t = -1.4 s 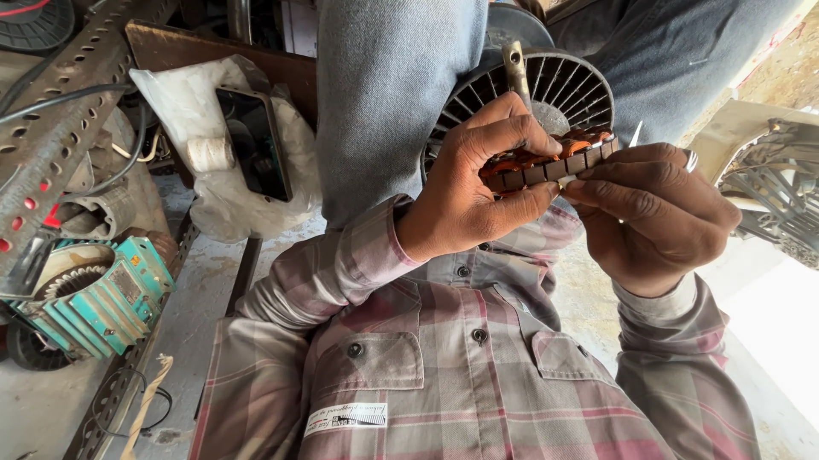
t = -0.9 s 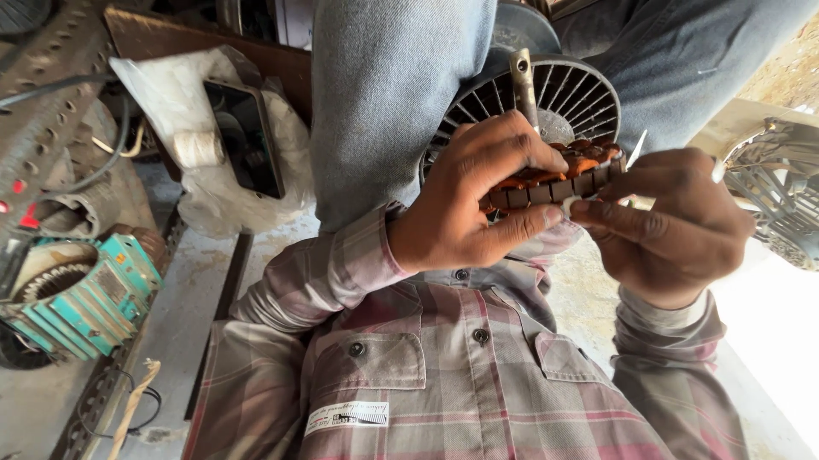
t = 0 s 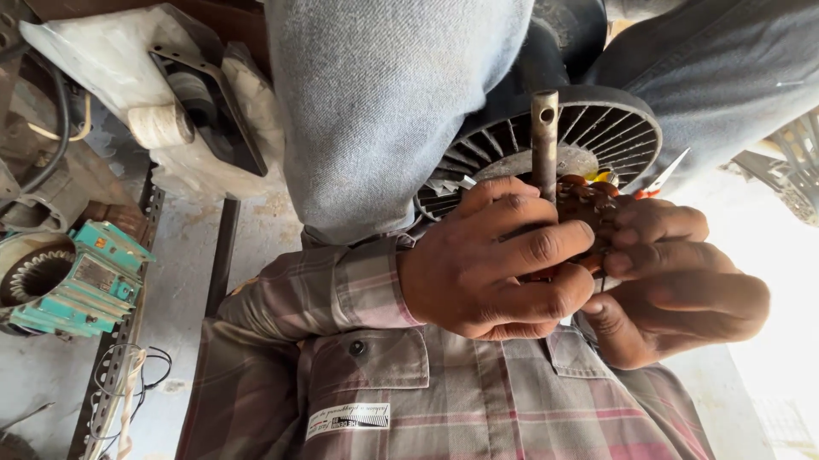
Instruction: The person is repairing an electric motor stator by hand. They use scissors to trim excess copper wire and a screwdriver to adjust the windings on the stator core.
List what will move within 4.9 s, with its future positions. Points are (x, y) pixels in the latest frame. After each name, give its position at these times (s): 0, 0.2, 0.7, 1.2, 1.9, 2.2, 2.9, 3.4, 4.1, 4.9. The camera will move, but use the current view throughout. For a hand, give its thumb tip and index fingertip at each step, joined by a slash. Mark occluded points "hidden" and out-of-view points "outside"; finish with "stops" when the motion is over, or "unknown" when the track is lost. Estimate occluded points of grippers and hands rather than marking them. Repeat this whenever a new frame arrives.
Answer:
copper-wound stator with steel shaft: (558, 236) (560, 237) (562, 237) (564, 237) (564, 206) (564, 206) (564, 206) (564, 206) (563, 194) (561, 203)
small white insulation strip: hidden hidden hidden hidden hidden hidden (456, 157) (477, 211) (566, 224) (587, 224)
left hand: (579, 314)/(582, 285) (579, 310)/(579, 284) (584, 316)/(583, 273) (572, 286)/(580, 255) (443, 120)/(429, 122) (449, 115)/(443, 110) (456, 160)/(453, 146) (475, 222)/(483, 219) (530, 212)/(503, 179) (552, 233)/(568, 199)
right hand: (590, 295)/(678, 289) (595, 288)/(700, 286) (583, 286)/(743, 261) (610, 276)/(676, 247) (578, 229)/(590, 229) (558, 209)/(566, 212) (497, 182)/(503, 174) (479, 198)/(483, 183) (570, 221)/(589, 234) (596, 216)/(599, 229)

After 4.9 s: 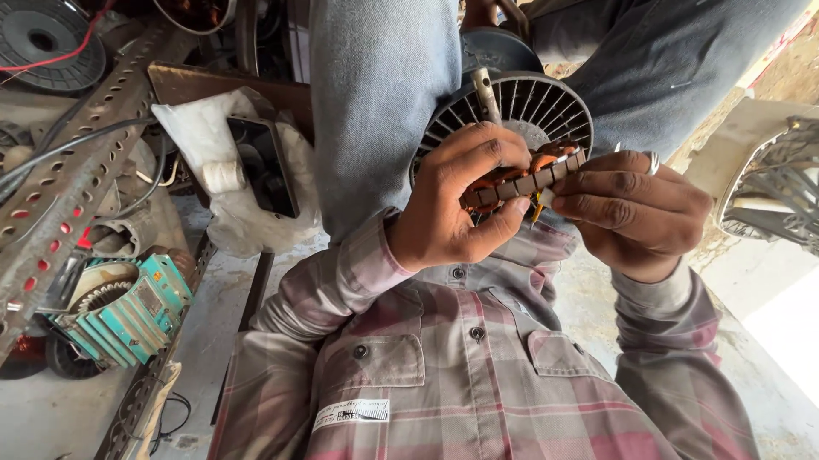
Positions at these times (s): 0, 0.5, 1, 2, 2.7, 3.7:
copper-wound stator with steel shaft: (522, 179) (522, 177) (522, 185) (520, 199) (517, 188) (515, 139)
left hand: (519, 199)/(523, 167) (527, 204)/(527, 183) (531, 220)/(526, 186) (536, 220)/(532, 207) (541, 220)/(525, 187) (437, 170)/(429, 173)
right hand: (557, 192)/(560, 197) (550, 193)/(550, 196) (549, 208)/(568, 192) (560, 235)/(575, 202) (563, 205)/(573, 166) (478, 213)/(482, 205)

